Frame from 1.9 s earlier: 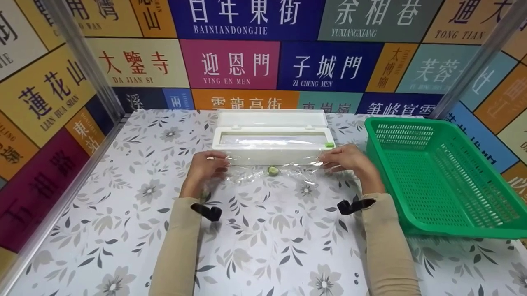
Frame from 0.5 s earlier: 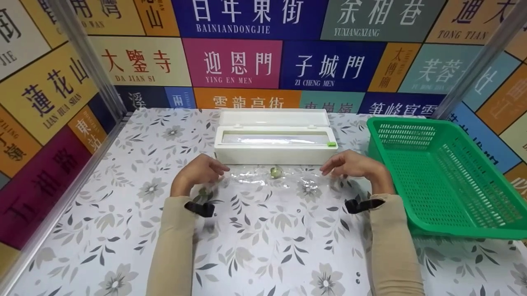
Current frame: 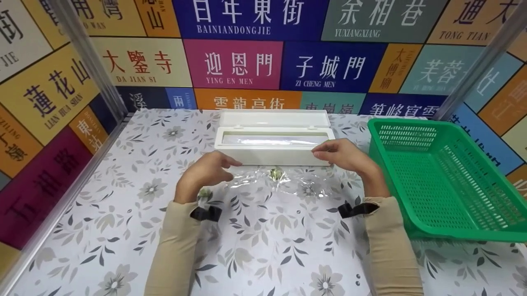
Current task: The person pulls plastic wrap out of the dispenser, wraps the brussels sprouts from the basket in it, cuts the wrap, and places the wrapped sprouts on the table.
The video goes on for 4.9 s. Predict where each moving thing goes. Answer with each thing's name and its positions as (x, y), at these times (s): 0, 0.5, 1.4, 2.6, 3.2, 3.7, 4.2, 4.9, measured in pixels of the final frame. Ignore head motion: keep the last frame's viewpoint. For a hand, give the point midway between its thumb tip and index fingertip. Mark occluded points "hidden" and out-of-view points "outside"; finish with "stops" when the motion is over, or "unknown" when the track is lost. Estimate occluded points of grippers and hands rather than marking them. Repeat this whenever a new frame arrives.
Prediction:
clear plastic wrap sheet: (276, 180) (279, 181) (277, 180) (281, 183) (282, 184) (289, 184) (276, 183) (270, 169)
left hand: (244, 167) (277, 164) (275, 173) (276, 177) (276, 169) (283, 178) (280, 168) (275, 165)
right hand: (319, 151) (292, 160) (284, 172) (284, 177) (283, 178) (286, 168) (279, 176) (285, 175)

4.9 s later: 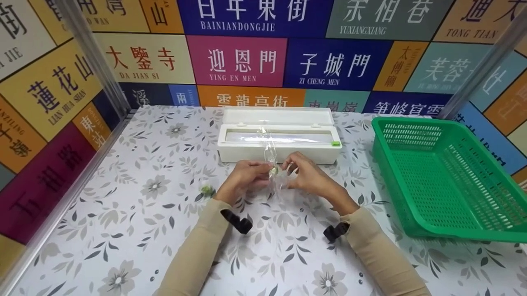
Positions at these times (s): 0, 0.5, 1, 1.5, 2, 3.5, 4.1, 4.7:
brussels sprout: (274, 172) (275, 177) (278, 177) (278, 175) (279, 175) (278, 179) stops
clear plastic wrap sheet: (273, 167) (274, 165) (281, 162) (281, 161) (283, 161) (279, 163) (279, 170) (276, 173)
right hand: (288, 173) (283, 174) (286, 171) (286, 168) (286, 167) (284, 164) (286, 168) (283, 171)

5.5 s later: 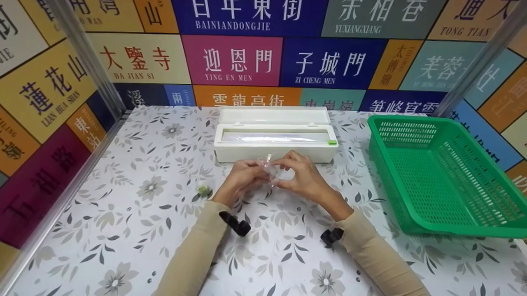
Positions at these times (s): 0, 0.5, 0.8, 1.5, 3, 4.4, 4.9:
brussels sprout: (271, 175) (270, 175) (273, 172) (275, 171) (279, 183) (273, 171) (274, 173)
clear plastic wrap sheet: (270, 169) (271, 173) (276, 167) (277, 169) (279, 181) (273, 170) (274, 172)
left hand: (275, 164) (276, 163) (276, 161) (278, 164) (284, 173) (277, 157) (277, 164)
right hand: (277, 170) (279, 177) (281, 169) (288, 162) (283, 172) (280, 165) (280, 167)

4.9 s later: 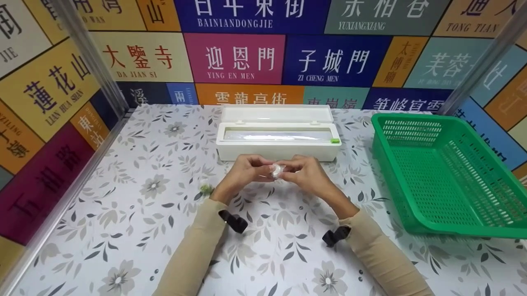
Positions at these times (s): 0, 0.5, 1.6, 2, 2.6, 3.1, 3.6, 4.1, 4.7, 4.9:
brussels sprout: (277, 172) (277, 175) (278, 172) (278, 173) (278, 172) (278, 174) (272, 169) (261, 174) (239, 183) (237, 188)
clear plastic wrap sheet: (277, 171) (277, 174) (278, 172) (278, 172) (278, 171) (278, 173) (272, 168) (261, 173) (239, 183) (237, 188)
left hand: (280, 162) (280, 166) (282, 163) (281, 162) (281, 161) (281, 164) (273, 161) (261, 166) (241, 181) (238, 185)
right hand: (282, 166) (281, 168) (284, 164) (285, 163) (286, 162) (284, 164) (282, 161) (266, 169) (247, 177) (244, 180)

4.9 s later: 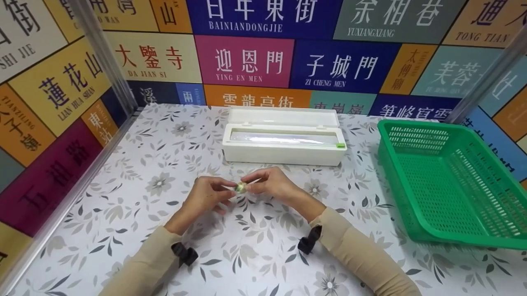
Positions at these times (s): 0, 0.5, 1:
right hand: (249, 181) (239, 186) unknown

